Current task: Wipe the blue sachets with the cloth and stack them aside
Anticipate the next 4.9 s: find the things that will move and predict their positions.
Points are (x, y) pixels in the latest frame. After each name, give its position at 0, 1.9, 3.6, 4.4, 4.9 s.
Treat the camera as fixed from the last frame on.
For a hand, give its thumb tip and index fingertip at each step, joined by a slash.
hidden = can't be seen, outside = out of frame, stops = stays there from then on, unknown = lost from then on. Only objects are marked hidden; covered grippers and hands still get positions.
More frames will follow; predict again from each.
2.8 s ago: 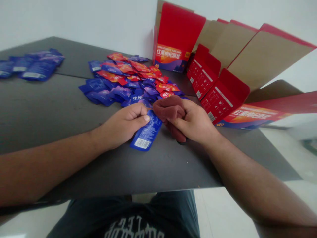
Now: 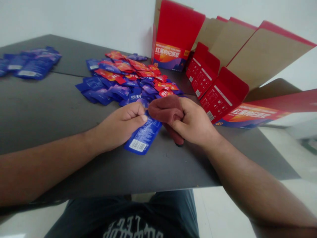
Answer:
reddish-brown cloth: (166, 112) (176, 115) (154, 131) (145, 144) (152, 130)
blue sachet: (144, 135) hidden (149, 116) (148, 113) (149, 111)
right hand: (171, 117)/(170, 111) (172, 111)/(167, 107) (165, 133)/(161, 130) (159, 138)/(154, 133) (160, 134)/(156, 127)

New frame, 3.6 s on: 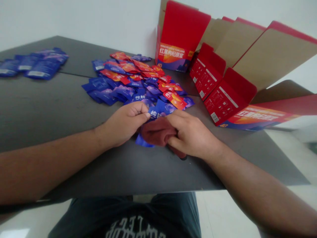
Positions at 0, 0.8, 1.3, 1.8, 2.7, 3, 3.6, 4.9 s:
reddish-brown cloth: (158, 132) (149, 144) (156, 131) (159, 130) (162, 123) (160, 123) (171, 112) (160, 125)
blue sachet: (153, 117) (153, 114) (153, 112) (146, 114) (145, 127) (144, 131) (149, 131) (143, 131)
left hand: (150, 117)/(145, 120) (146, 111)/(142, 117) (146, 111)/(142, 117) (145, 108)/(139, 111) (146, 111)/(142, 116) (147, 111)/(142, 116) (149, 118)/(144, 122) (147, 113)/(142, 117)
right hand: (170, 134)/(165, 131) (163, 138)/(158, 134) (164, 135)/(160, 128) (169, 133)/(167, 130) (169, 130)/(167, 125) (166, 133)/(164, 127) (172, 118)/(170, 110) (168, 131)/(167, 128)

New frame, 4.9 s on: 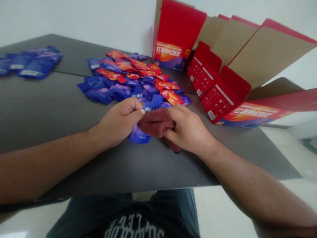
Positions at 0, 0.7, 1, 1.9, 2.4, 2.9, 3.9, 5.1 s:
reddish-brown cloth: (157, 124) (146, 141) (151, 134) (165, 113) (168, 110) (159, 123) (145, 140) (147, 141)
blue sachet: (140, 130) (142, 118) (143, 113) (144, 128) (144, 129) (141, 134) (149, 113) (145, 113)
right hand: (165, 130)/(164, 126) (158, 138)/(155, 133) (162, 135)/(159, 131) (170, 121)/(170, 117) (170, 116)/(164, 106) (166, 125)/(160, 116) (156, 138)/(155, 134) (159, 137)/(157, 132)

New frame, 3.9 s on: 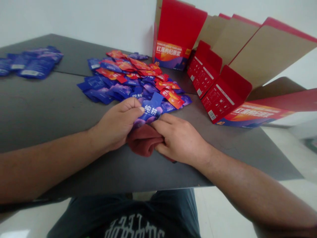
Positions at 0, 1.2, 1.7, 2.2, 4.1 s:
reddish-brown cloth: (145, 140) (147, 140) (151, 126) (162, 115) (152, 128)
blue sachet: (149, 112) (145, 113) (151, 108) (142, 131) (147, 111)
right hand: (156, 138)/(155, 133) (159, 137)/(157, 132) (157, 131)/(157, 125) (170, 119)/(171, 115) (163, 130)/(163, 125)

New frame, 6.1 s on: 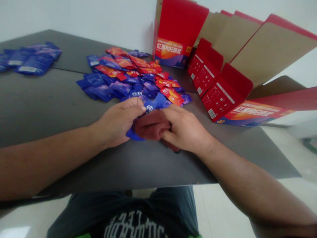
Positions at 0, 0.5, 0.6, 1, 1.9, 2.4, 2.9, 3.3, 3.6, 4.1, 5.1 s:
reddish-brown cloth: (152, 126) (177, 101) (178, 103) (175, 105) (173, 107) (170, 109) (170, 108) (179, 111) (169, 127) (174, 117) (163, 119)
blue sachet: (146, 113) (143, 116) (143, 111) (49, 74) outside stops
blue sachet: (93, 79) (93, 79) (93, 79) (93, 79) (93, 79) (95, 79) (70, 63) (134, 99) (147, 119) (155, 103) (153, 108)
right hand: (164, 126)/(163, 121) (175, 105)/(175, 100) (176, 102)/(176, 96) (172, 105)/(170, 97) (168, 106)/(166, 100) (171, 110)/(167, 102) (171, 110)/(167, 105) (177, 112)/(168, 107) (167, 134)/(157, 123) (171, 110)/(164, 106) (171, 120)/(166, 116)

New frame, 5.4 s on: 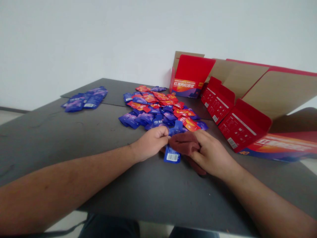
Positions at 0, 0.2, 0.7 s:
reddish-brown cloth: (185, 144) (186, 141) (180, 151)
blue sachet: (173, 148) (173, 147) (174, 138)

